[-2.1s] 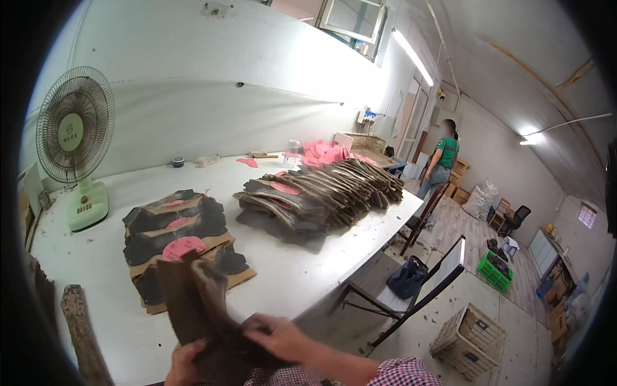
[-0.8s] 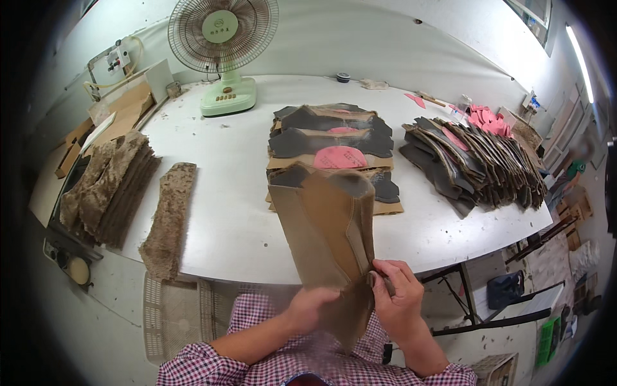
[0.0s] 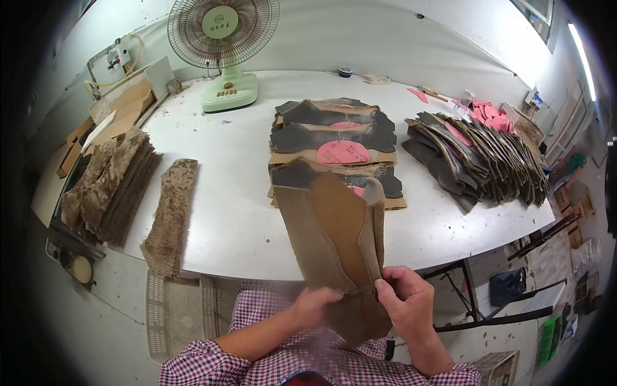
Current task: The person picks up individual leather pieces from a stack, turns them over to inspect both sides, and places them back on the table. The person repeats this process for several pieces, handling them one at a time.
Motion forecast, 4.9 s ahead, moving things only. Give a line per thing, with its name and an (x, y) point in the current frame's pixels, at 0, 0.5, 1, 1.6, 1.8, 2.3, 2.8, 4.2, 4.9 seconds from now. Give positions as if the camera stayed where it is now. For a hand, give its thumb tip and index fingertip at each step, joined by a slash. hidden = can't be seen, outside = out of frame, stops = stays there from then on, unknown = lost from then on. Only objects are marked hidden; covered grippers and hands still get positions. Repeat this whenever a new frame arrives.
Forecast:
brown leather shoe upper with fur lining: (339, 259) (340, 258) (344, 262) (346, 260) (347, 262) (335, 277) (335, 279) (327, 283) (332, 288)
left hand: (337, 294)/(354, 273) (333, 297)/(352, 272) (329, 298)/(351, 277) (335, 297)/(355, 275) (337, 298)/(355, 278) (296, 292)/(318, 256) (292, 244)/(315, 236) (293, 257)/(327, 236) (299, 267)/(338, 246)
right hand: (377, 285)/(379, 277) (379, 280)/(388, 269) (377, 285)/(384, 277) (377, 287)/(384, 280) (377, 289)/(385, 283) (366, 283)/(371, 278) (377, 293)/(379, 292) (368, 293)/(384, 277) (362, 310)/(373, 295)

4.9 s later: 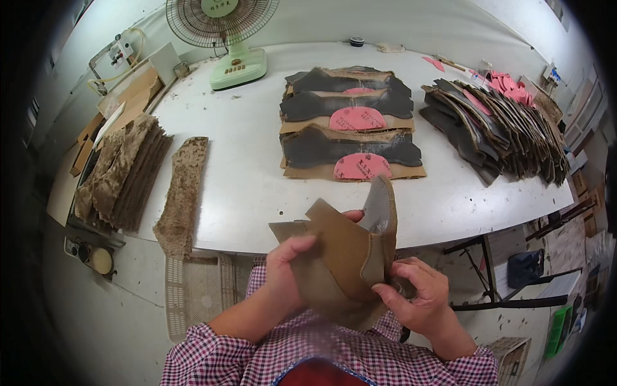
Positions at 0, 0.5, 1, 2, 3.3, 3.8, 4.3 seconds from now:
brown leather shoe upper with fur lining: (345, 262) (353, 258) (354, 261) (367, 268) (325, 232) (317, 230) (315, 228)
left hand: (309, 239)/(353, 216) (335, 266)/(341, 237) (358, 277)/(354, 248) (362, 282)/(366, 258) (334, 295)/(340, 259) (327, 290)/(335, 253) (319, 287)/(330, 247)
right hand: (377, 288)/(390, 271) (380, 278)/(387, 273) (377, 278)/(386, 272) (404, 247)/(412, 262) unknown

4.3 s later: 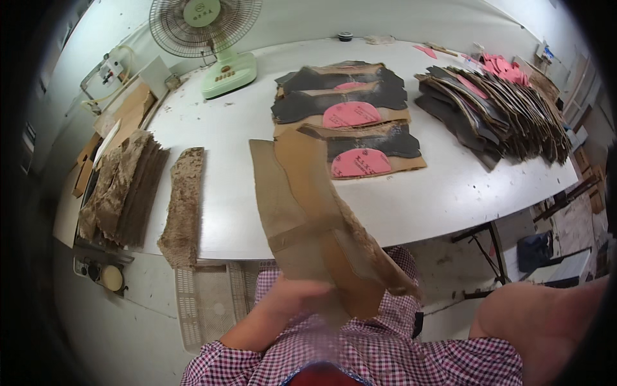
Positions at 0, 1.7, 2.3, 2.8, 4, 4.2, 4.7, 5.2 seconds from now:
brown leather shoe upper with fur lining: (316, 230) (310, 210) (309, 206) (319, 219) (309, 193) (285, 196) (256, 224) (240, 237)
left hand: (324, 289)/(333, 247) (328, 273)/(336, 236) (330, 273)/(337, 237) (319, 282)/(336, 241) (306, 247)/(335, 226) (291, 239)/(326, 222) (284, 234)/(319, 225) (278, 247)/(301, 245)

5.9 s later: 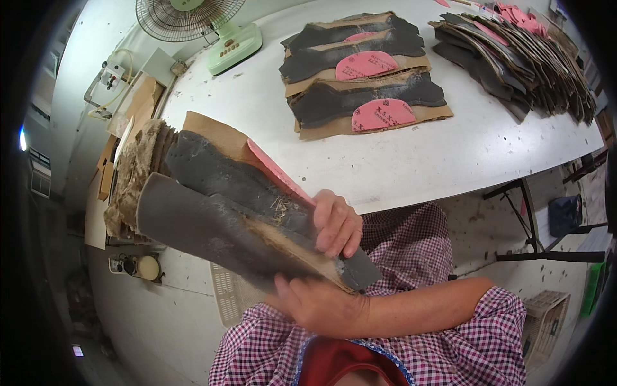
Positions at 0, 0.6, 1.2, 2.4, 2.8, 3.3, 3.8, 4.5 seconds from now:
brown leather shoe upper with fur lining: (249, 214) (345, 206) (359, 204) (332, 189) (331, 188) (334, 191) (330, 186) (338, 184)
left hand: (312, 220)/(314, 224) (299, 252)/(332, 210) (330, 258)/(351, 217) (348, 254)/(357, 214) (351, 250)/(357, 220) (363, 238)/(360, 211) (370, 243)/(358, 211) (377, 246)/(367, 217)
right hand: (289, 302)/(279, 285) (415, 194)/(408, 190) (421, 181)/(406, 182) (400, 246)/(408, 227) (403, 252)/(410, 238) (398, 254)/(402, 246) (398, 245)/(407, 234) (398, 245)/(413, 238)

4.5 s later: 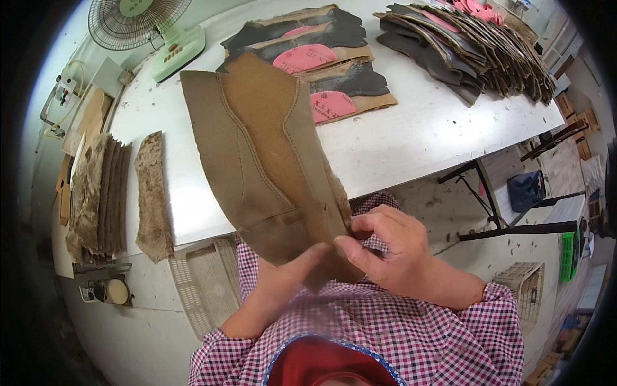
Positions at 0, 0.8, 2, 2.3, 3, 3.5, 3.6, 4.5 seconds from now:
brown leather shoe upper with fur lining: (275, 183) (290, 175) (286, 179) (258, 183) (258, 182) (253, 185) (249, 179) (319, 170)
left hand: (324, 244)/(310, 215) (336, 253)/(328, 224) (323, 243)/(321, 221) (297, 220)/(289, 197) (296, 220)/(279, 192) (284, 217)/(271, 191) (279, 211)/(268, 186) (295, 200)/(293, 190)
right hand: (345, 241)/(359, 233) (353, 237)/(361, 230) (416, 107)/(410, 108) (363, 230)/(367, 214) (345, 241)/(352, 230) (343, 241)/(353, 242) (341, 229)/(348, 244) (312, 171)/(310, 158)

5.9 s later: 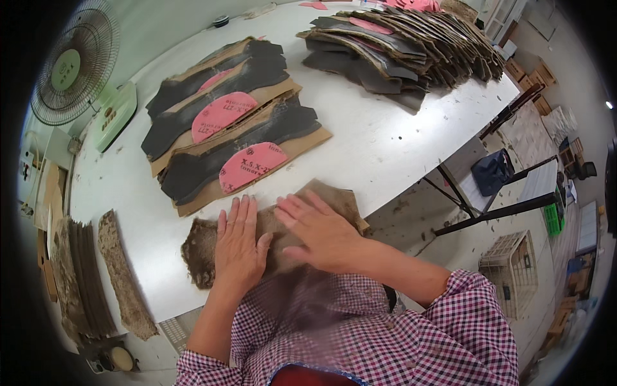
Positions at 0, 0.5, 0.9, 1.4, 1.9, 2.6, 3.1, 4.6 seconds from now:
brown leather shoe upper with fur lining: (275, 234) (272, 236) (269, 234) (267, 234) (262, 241) (147, 235) (130, 250) (102, 282)
leather shoe upper with grey backing and pink patch: (241, 154) (241, 154) (241, 154) (241, 154) (241, 154) (241, 154) (241, 154) (211, 223)
left hand: (264, 235)/(250, 203) (264, 235)/(249, 202) (270, 234)/(251, 200) (295, 239)/(288, 202) (243, 245)/(217, 211) (119, 247)/(127, 253) (112, 254)/(107, 254) (203, 242)/(224, 213)
right hand: (289, 245)/(281, 209) (335, 200)/(348, 196) (327, 177)/(336, 179) (339, 180)/(342, 177) (329, 212)/(327, 169) (345, 188)/(345, 160) (338, 182)/(337, 160) (257, 283)/(248, 220)

